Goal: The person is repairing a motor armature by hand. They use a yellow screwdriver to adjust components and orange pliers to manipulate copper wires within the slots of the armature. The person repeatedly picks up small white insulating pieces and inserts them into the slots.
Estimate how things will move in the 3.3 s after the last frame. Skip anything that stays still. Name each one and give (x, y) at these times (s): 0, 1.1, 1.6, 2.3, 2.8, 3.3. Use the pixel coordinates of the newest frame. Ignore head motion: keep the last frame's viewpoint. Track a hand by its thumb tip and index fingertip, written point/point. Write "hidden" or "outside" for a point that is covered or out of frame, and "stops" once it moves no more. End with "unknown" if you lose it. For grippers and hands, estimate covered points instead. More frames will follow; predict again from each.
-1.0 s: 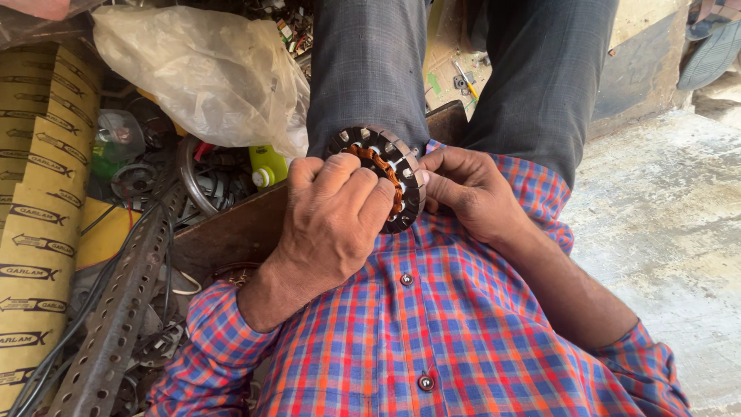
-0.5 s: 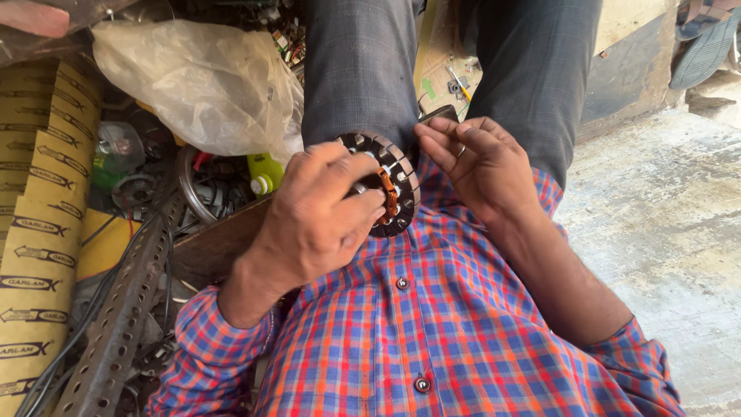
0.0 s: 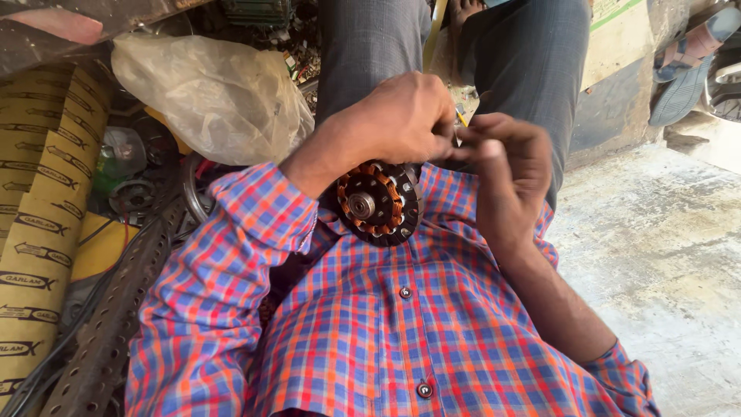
round motor armature with copper windings: (377, 200) (377, 192) (362, 202) (360, 204) (367, 189) (376, 190)
left hand: (448, 149)/(443, 137) (409, 189)/(393, 138) (403, 245)/(373, 154) (405, 249)/(373, 155) (385, 184)/(377, 162) (338, 213)/(337, 212)
right hand: (487, 143)/(481, 130) (443, 152)/(441, 158) (418, 168)/(424, 169) (403, 176)/(410, 176) (405, 167)/(402, 170) (419, 175)/(424, 161)

